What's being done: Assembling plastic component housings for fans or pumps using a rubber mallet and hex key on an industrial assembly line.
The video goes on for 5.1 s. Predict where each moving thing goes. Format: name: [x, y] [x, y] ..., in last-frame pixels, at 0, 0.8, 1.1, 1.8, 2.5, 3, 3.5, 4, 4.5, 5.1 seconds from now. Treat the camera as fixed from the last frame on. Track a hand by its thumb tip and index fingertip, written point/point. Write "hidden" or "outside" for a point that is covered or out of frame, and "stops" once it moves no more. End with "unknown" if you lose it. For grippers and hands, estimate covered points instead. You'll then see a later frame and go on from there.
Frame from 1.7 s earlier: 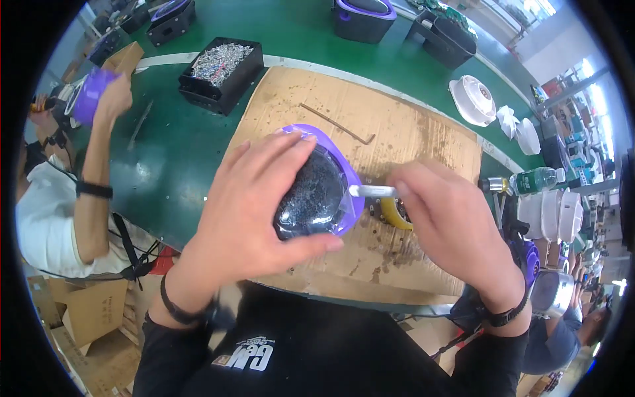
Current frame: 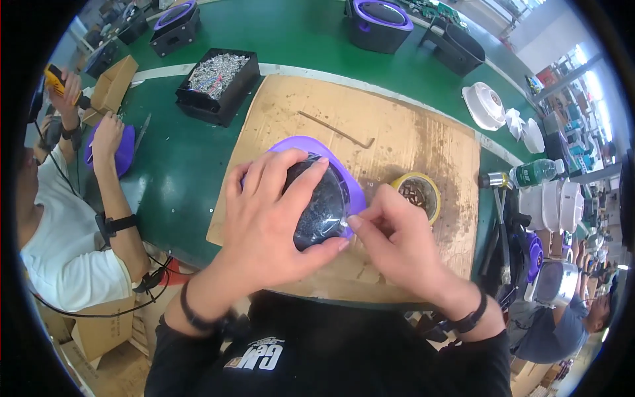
purple plastic housing with circuit board: [310, 194] [314, 216] [315, 218] [318, 216] [332, 216] [319, 207] [319, 202] [329, 205] [337, 207] [336, 207]
flat metal pry tool: [349, 221] [349, 229] [363, 236] [323, 253] [355, 171] [334, 169] [348, 175] [353, 180] [357, 198] [356, 215]
left hand: [330, 240]/[323, 167] [307, 202]/[321, 167] [314, 200]/[323, 166] [313, 202]/[319, 164] [331, 242]/[318, 156] [328, 243]/[300, 166] [329, 243]/[302, 168] [328, 244]/[309, 170] [324, 243]/[313, 174] [330, 239]/[323, 167]
right hand: [357, 221]/[371, 221] [356, 236]/[372, 234] [377, 243]/[382, 239] [328, 263]/[339, 262] [372, 163]/[380, 159] [338, 164]/[350, 156] [353, 171]/[373, 164] [355, 172]/[376, 171] [360, 197]/[381, 198] [362, 211]/[379, 202]

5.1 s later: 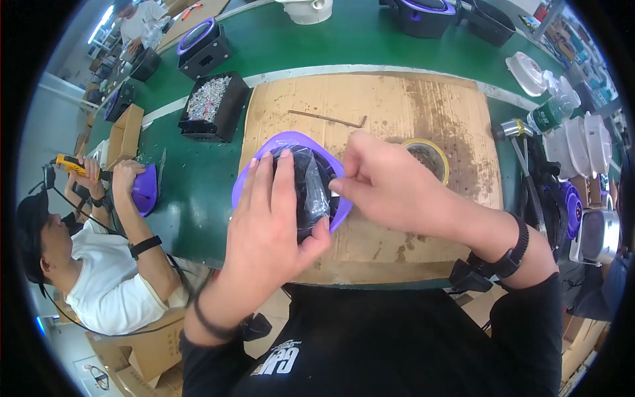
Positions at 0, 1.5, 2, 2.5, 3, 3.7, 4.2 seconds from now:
purple plastic housing with circuit board: [296, 187] [279, 197] [287, 193] [280, 183] [286, 209] [291, 187] [188, 164]
round black cover with film: [304, 192] [284, 191] [294, 188] [286, 180] [227, 186] [515, 180] [527, 204]
flat metal pry tool: [335, 193] [340, 211] [321, 198] [317, 177] [327, 124] [512, 260] [533, 273]
left hand: [318, 220]/[288, 154] [230, 215]/[253, 168] [299, 221]/[291, 149] [300, 212]/[282, 142] [145, 169]/[245, 120] [243, 188]/[266, 181] [173, 196]/[181, 191]
right hand: [341, 188]/[357, 175] [354, 189]/[365, 194] [344, 176]/[348, 164] [344, 171]/[356, 170] [304, 151]/[303, 144] [538, 195]/[537, 213] [552, 219]/[550, 232]

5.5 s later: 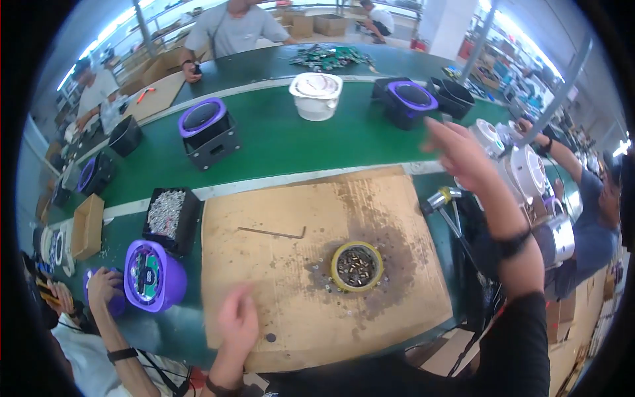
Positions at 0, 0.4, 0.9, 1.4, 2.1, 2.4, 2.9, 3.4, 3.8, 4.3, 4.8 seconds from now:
flat metal pry tool: hidden [354, 116] [352, 132] [278, 229] [391, 202] [383, 199] stops
white fan housing with impeller and wires: [316, 91] [332, 87] [302, 105] [260, 292] [266, 292] stops
white plastic outer shell: [316, 109] [331, 106] [291, 130] hidden hidden hidden hidden hidden hidden hidden hidden
long L-shaped hex key: [272, 233] [272, 233] [272, 233] [272, 233] [301, 234] [281, 173] [234, 270] [240, 267] [253, 260] [257, 261] [257, 266]
metal mallet with yellow and black faces: [440, 199] [440, 199] [440, 199] [440, 199] [442, 201] [442, 202] [448, 199] [447, 200] [453, 193] [264, 221] [250, 211]
left hand: [247, 297]/[247, 286] [255, 292]/[256, 284] [249, 289]/[250, 278] [264, 329]/[215, 278] [283, 234]/[283, 226] [266, 191]/[273, 182] [239, 278]/[237, 269] [244, 284]/[243, 274] [250, 275]/[254, 270] [259, 277]/[260, 270] [258, 280]/[260, 277]
right hand: [439, 125]/[433, 134] [344, 81]/[345, 92] [334, 103]/[327, 111] [269, 254]/[274, 253] [415, 199]/[417, 192] [458, 229]/[465, 217] [464, 239]/[470, 228] [468, 235]/[470, 227] [471, 225]/[474, 219] [317, 254]/[355, 289] [296, 277]/[342, 274]

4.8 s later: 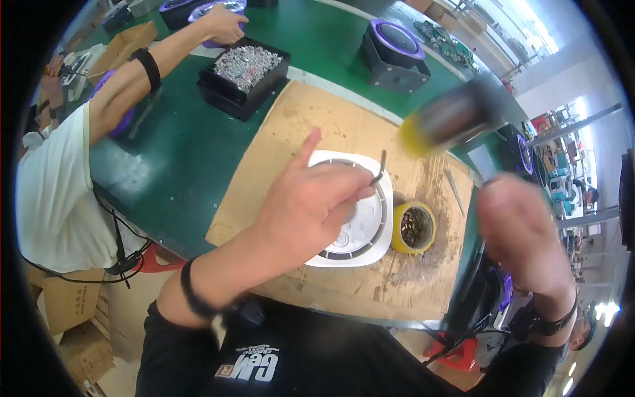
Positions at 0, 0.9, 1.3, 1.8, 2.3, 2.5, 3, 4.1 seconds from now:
white fan housing with impeller and wires: [355, 216] [355, 216] [325, 209] [311, 177] [345, 174] [346, 168] [328, 195] [250, 214]
white plastic outer shell: hidden hidden hidden [370, 211] [439, 202] [452, 194] [442, 236] hidden
long L-shaped hex key: [379, 174] [328, 140] stops
metal mallet with yellow and black faces: [454, 121] [468, 203] stops
left hand: [357, 190]/[363, 187] [337, 110]/[341, 104] [331, 255]/[352, 226] [333, 250]/[277, 162] [352, 173]/[329, 129] [349, 194]/[315, 131] [326, 280]/[302, 178] [199, 234]/[263, 164]
right hand: [481, 206]/[475, 225] [475, 237]/[480, 229] [433, 246]/[435, 230] [343, 272]/[395, 172] [454, 218]/[435, 145] [485, 198]/[445, 140] [425, 309]/[484, 212] [273, 274]/[252, 165]

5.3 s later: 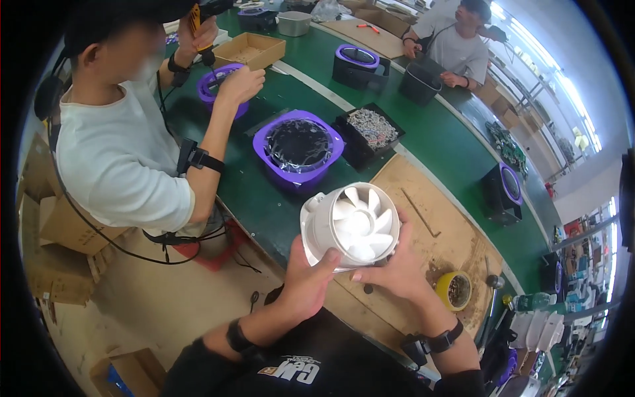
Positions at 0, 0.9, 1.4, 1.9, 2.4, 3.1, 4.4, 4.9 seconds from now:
white fan housing with impeller and wires: [352, 226] [324, 225] [320, 179] [317, 180] [312, 184] [298, 184] [250, 118] [250, 118]
purple plastic housing with black cover: [299, 148] [299, 148] [299, 148] [299, 148] [299, 148] [299, 148] [273, 119] [278, 112]
left hand: [337, 249]/[326, 227] [291, 230]/[309, 210] [294, 190]/[294, 177] [300, 215]/[278, 182] [315, 221]/[276, 183] [310, 215]/[271, 186] [315, 130]/[283, 79] [316, 114]/[291, 71]
right hand: [350, 278]/[385, 208] [330, 274]/[368, 213] [320, 209]/[354, 159] [318, 215]/[346, 165] [316, 217]/[350, 172] [368, 259]/[378, 229] [445, 303]/[445, 296] [451, 299]/[452, 295]

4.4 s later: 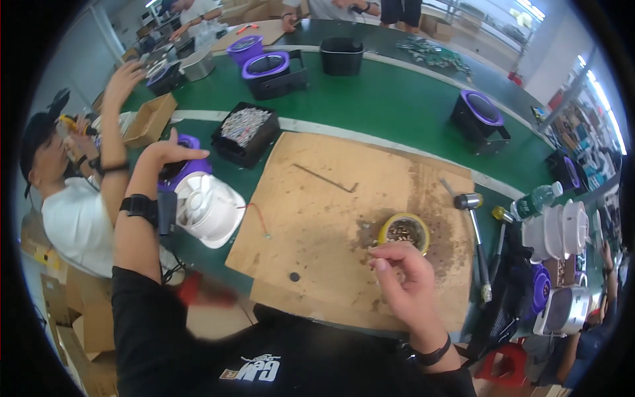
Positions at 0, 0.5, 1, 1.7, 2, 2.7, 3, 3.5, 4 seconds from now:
purple plastic housing with black cover: [183, 164] [182, 157] [189, 149] [185, 151] [174, 135] [312, 220] [310, 227] [317, 222] [317, 226]
left hand: [207, 156]/[173, 129] [198, 144]/[174, 119] [206, 136]/[183, 122] [175, 131]/[182, 140] [155, 117]/[169, 121] [263, 220]/[284, 206] [275, 232]/[265, 194] [319, 267]/[324, 196] [331, 266]/[323, 199]
right hand: [382, 262]/[379, 254] [389, 255]/[386, 250] [395, 253]/[392, 248] [390, 252]/[388, 249] [369, 260]/[368, 254] [350, 225]/[341, 216] [365, 233]/[352, 222] [485, 223]/[487, 220] [453, 174]/[458, 172]

